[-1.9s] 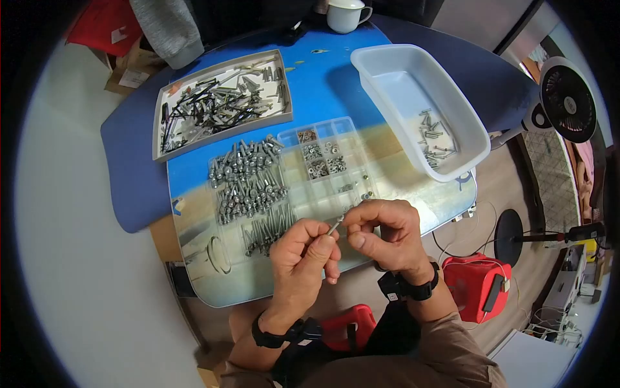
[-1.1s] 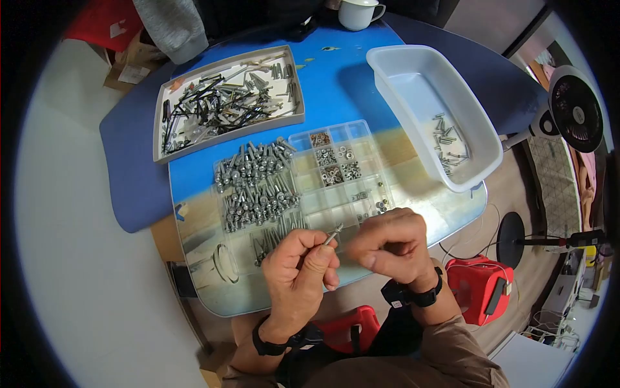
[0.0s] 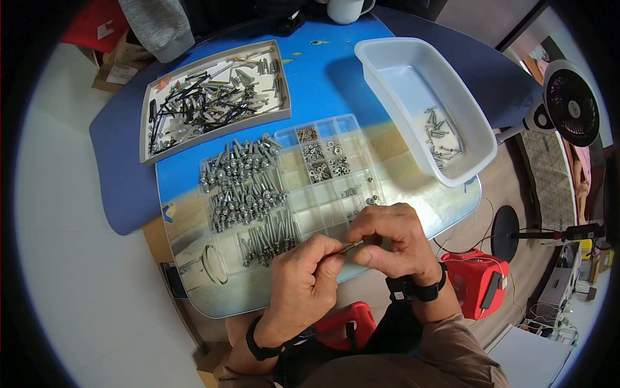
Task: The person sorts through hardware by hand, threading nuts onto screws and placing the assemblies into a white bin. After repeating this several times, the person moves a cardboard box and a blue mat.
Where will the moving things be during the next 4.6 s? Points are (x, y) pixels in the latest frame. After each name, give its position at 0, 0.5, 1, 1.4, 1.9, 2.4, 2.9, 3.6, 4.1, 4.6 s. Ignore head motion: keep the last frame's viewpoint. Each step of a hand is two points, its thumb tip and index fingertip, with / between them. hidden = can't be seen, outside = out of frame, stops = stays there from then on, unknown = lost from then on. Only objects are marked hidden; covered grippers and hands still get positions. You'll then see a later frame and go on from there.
small silver screw: (350, 247) (356, 250) (357, 253) (362, 252) (370, 251) (366, 255) (362, 256) (360, 258) (359, 257) (364, 257)
left hand: (339, 256)/(337, 254) (347, 256)/(342, 257) (352, 260)/(349, 259) (355, 258)/(355, 255) (355, 255)/(358, 251) (354, 260)/(354, 258) (352, 262)/(355, 260) stops
right hand: (353, 256)/(356, 243) (355, 260)/(358, 248) (364, 264)/(367, 248) (371, 263)/(373, 247) (368, 259)/(371, 249) (364, 261)/(373, 247) (365, 262)/(371, 247) (362, 264)/(364, 249) stops

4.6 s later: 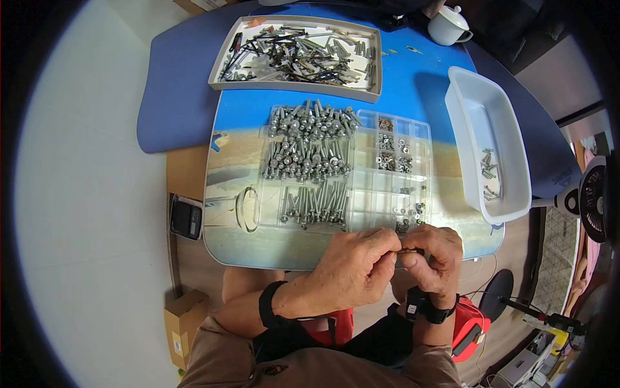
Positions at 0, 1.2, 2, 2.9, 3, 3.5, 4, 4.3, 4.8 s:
left hand: (391, 254)/(396, 252) (398, 254)/(399, 240) (398, 250)/(392, 247) (401, 261)/(393, 258) (402, 260)/(392, 257) (404, 259)/(389, 255) (411, 244)/(399, 234) (381, 199)/(376, 205) (348, 185)/(347, 190)
right hand: (398, 259)/(405, 249) (408, 250)/(415, 244) (411, 257)/(416, 243) (411, 259)/(413, 247) (415, 260)/(420, 246) (416, 249)/(424, 243) (449, 216)/(438, 215) (396, 206)/(395, 194) (363, 183)/(378, 184)

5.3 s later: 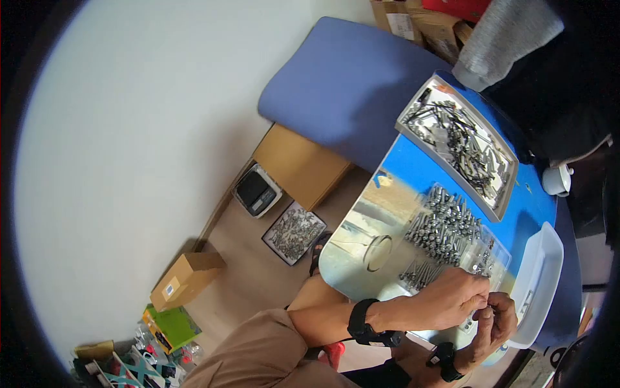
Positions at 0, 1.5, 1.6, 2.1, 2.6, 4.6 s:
left hand: (482, 302)/(478, 299) (479, 304)/(478, 306) (479, 304)/(478, 306) (478, 307)/(475, 309) (481, 307)/(476, 308) (502, 312)/(497, 305)
right hand: (495, 305)/(486, 304) (484, 313)/(486, 313) (487, 312)/(490, 310) (479, 316)/(484, 311) (479, 315)/(483, 308) (462, 283)/(461, 284)

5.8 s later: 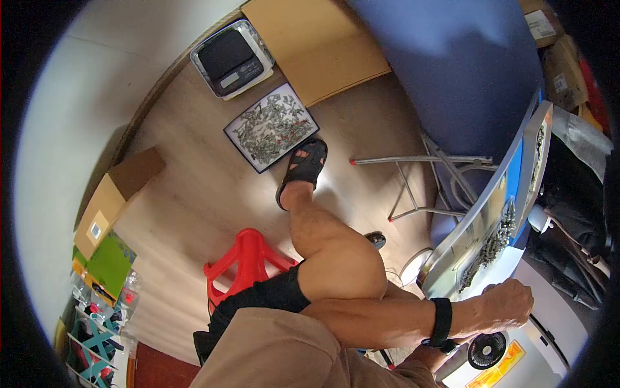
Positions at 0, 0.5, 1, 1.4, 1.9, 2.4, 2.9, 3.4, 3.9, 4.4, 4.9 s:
left hand: (514, 321)/(510, 318) (511, 316)/(510, 311) (509, 319)/(512, 308) (494, 319)/(502, 308) (478, 326)/(485, 317) (472, 325)/(483, 316) (472, 326)/(486, 320) (473, 324)/(485, 319) (473, 321)/(487, 319) stops
right hand: (493, 321)/(487, 318) (496, 317)/(490, 314) (501, 309)/(494, 304) (491, 306)/(484, 302) (483, 316)/(477, 313) (487, 328)/(474, 315) (486, 327)/(473, 318) (486, 326)/(477, 318) stops

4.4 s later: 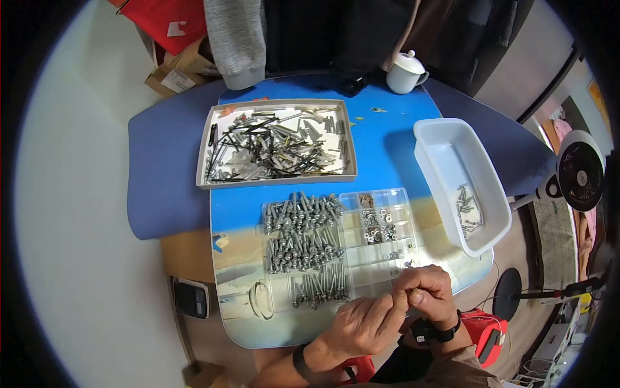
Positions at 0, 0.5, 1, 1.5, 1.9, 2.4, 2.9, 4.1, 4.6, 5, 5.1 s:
small silver screw: (408, 292) (411, 294) hidden hidden hidden (399, 294) (392, 298) hidden hidden (397, 294) (396, 295)
left hand: (395, 306)/(403, 290) (391, 302)/(403, 292) (389, 298)/(395, 290) (385, 300)/(391, 292) stops
right hand: (410, 297)/(402, 297) (409, 296)/(401, 295) (402, 295)/(399, 299) (394, 300)/(393, 300) (393, 298)/(388, 300) (397, 300)/(393, 299) (396, 300)/(390, 298) (396, 300)/(389, 302) stops

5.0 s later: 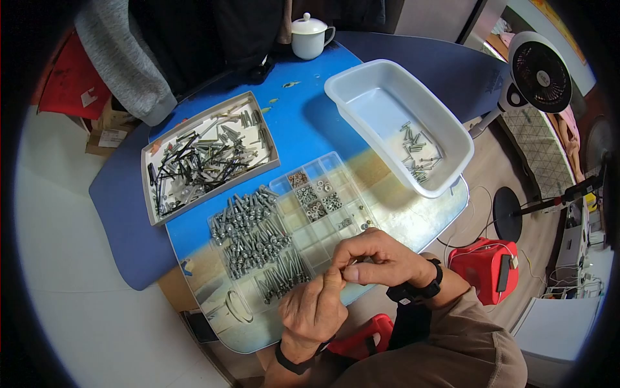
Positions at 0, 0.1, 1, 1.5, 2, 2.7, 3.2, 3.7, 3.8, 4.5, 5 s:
small silver screw: (347, 267) (346, 268) (342, 272) (344, 270) (346, 267) hidden hidden (347, 252) (345, 251) (290, 294) (269, 294)
left hand: (336, 276)/(331, 267) (336, 276)/(332, 267) (335, 276)/(331, 265) (336, 276)/(332, 266) (336, 276)/(331, 266) (337, 276)/(333, 266) (342, 267)/(336, 252) (342, 275)/(330, 260) (361, 296)/(354, 285) outside (228, 385)/(233, 384)
right hand: (343, 272)/(343, 278) (344, 272)/(345, 277) (344, 266)/(341, 279) (343, 269)/(342, 278) (344, 269)/(342, 277) (344, 270)/(344, 277) (349, 259)/(348, 268) (350, 260)/(347, 252) (350, 259)/(346, 249) (294, 297)/(283, 296) (276, 297)/(267, 293)

